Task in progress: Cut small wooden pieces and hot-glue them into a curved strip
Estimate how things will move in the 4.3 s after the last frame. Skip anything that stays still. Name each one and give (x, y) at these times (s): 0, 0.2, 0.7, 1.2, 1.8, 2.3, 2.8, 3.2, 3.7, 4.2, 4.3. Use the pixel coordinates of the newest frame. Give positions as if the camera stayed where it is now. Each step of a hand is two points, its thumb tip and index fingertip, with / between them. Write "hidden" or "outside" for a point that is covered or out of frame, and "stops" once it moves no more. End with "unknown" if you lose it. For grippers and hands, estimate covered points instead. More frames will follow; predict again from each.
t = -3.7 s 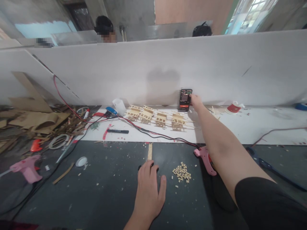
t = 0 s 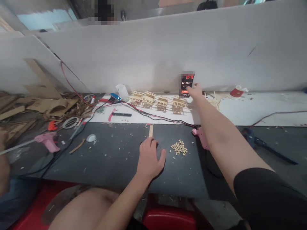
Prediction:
pink hot glue gun: (201, 135) (201, 135) (201, 135) (201, 135) (201, 135) (201, 135) (201, 135) (201, 135) (201, 135) (208, 134) (206, 133)
left hand: (164, 147)/(160, 140) (163, 148)/(160, 141) (163, 148)/(159, 143) (160, 146)/(156, 139) (168, 145)/(168, 142) (175, 157)/(173, 152) (172, 151)/(175, 149) (174, 152)/(174, 149) (165, 145)/(171, 145) (173, 150)/(176, 147) (174, 151)/(177, 148)

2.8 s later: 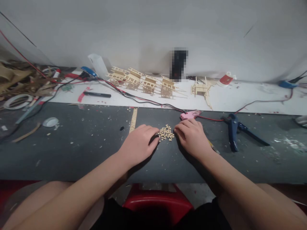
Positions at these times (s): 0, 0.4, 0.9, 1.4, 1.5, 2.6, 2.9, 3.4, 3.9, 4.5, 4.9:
pink hot glue gun: (191, 116) (191, 116) (191, 116) (204, 116) (201, 116) (289, 106) hidden (273, 116) (254, 127) (237, 123) (242, 122)
small cut wooden piece: hidden hidden hidden hidden hidden hidden hidden (163, 131) (166, 134) (171, 143) (174, 144)
left hand: (157, 137)/(160, 134) (159, 138)/(159, 134) (149, 129)/(156, 129) (157, 134)/(160, 130) (158, 134)/(162, 131) (162, 139)/(162, 143) (162, 140)/(161, 144) (162, 133)/(162, 137) (169, 133)/(162, 147) (177, 141)/(171, 143) (181, 145)/(172, 145)
right hand: (174, 131)/(175, 127) (185, 128)/(181, 126) (231, 113)/(234, 112) (191, 121)/(196, 119) (187, 122)/(192, 119) (249, 124)/(251, 123) (241, 125)/(243, 124) (204, 138)/(199, 131) (209, 156)/(195, 143) (195, 136)/(195, 135) (197, 135)/(196, 135)

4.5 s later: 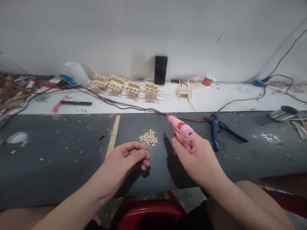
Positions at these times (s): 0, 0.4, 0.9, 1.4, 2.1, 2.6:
pink hot glue gun: (182, 131) (185, 130) (180, 137) (182, 141) (180, 154) hidden
small cut wooden piece: (147, 151) (149, 152) (142, 147) (139, 145) (137, 151) (124, 152)
left hand: (151, 149)/(148, 151) (155, 153)/(149, 153) (147, 146)/(144, 144) (142, 144)/(139, 143) (143, 150)/(137, 152) (128, 153)/(125, 151)
right hand: (171, 141)/(172, 140) (173, 140)/(174, 140) (167, 149)/(167, 148) (175, 153)/(167, 147) (179, 164)/(178, 165) unknown

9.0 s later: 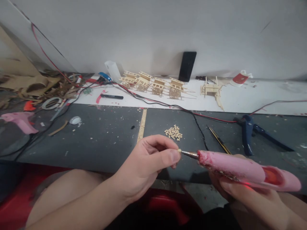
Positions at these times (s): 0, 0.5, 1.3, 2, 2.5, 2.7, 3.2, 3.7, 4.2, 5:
pink hot glue gun: (243, 172) (242, 172) (198, 134) stops
small cut wooden piece: (180, 151) (179, 150) (144, 117) (152, 123) (155, 123) (157, 126) (184, 151) (189, 155) (191, 157) (192, 157)
small cut wooden piece: hidden hidden hidden hidden hidden hidden (198, 150) (194, 157) stops
left hand: (188, 155)/(177, 151) (188, 155)/(178, 152) (148, 117)/(141, 120) (155, 125)/(150, 124) (158, 124)/(154, 125) (160, 126)/(156, 126) (188, 153)/(182, 152) (197, 165)/(188, 156) (200, 168)/(191, 159) (200, 168)/(191, 158)
right hand: (216, 179)/(224, 189) (213, 176)/(227, 188) (204, 141)/(206, 136) (181, 141)/(179, 141) (178, 144)/(178, 143) (176, 141)/(178, 140) (195, 150)/(198, 153) (195, 158)/(195, 158) (197, 160)/(195, 160) (199, 161)/(196, 160)

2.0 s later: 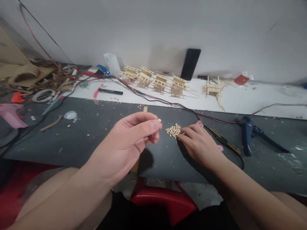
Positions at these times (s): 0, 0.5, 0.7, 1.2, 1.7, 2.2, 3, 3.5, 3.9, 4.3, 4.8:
small cut wooden piece: (160, 121) (162, 121) (164, 123) (191, 151) (196, 155) (198, 158) stops
small cut wooden piece: hidden hidden hidden (203, 150) (200, 157) stops
left hand: (163, 122)/(158, 121) (166, 122)/(161, 123) (168, 124)/(163, 124) (195, 153)/(189, 152) (204, 166)/(195, 156) (208, 169)/(198, 160) (206, 169)/(198, 158) (206, 170)/(197, 158) (206, 170)/(195, 156) (207, 172)/(195, 158) (206, 172)/(197, 159)
right hand: (182, 140)/(180, 140) (179, 143)/(179, 142) (178, 140)/(179, 139) (201, 150)/(203, 153) (200, 158)/(202, 159) (202, 161)/(202, 160) (204, 161)/(203, 160) (204, 161)/(205, 162) (202, 161)/(201, 158) (202, 160)/(200, 158) (202, 160)/(201, 160)

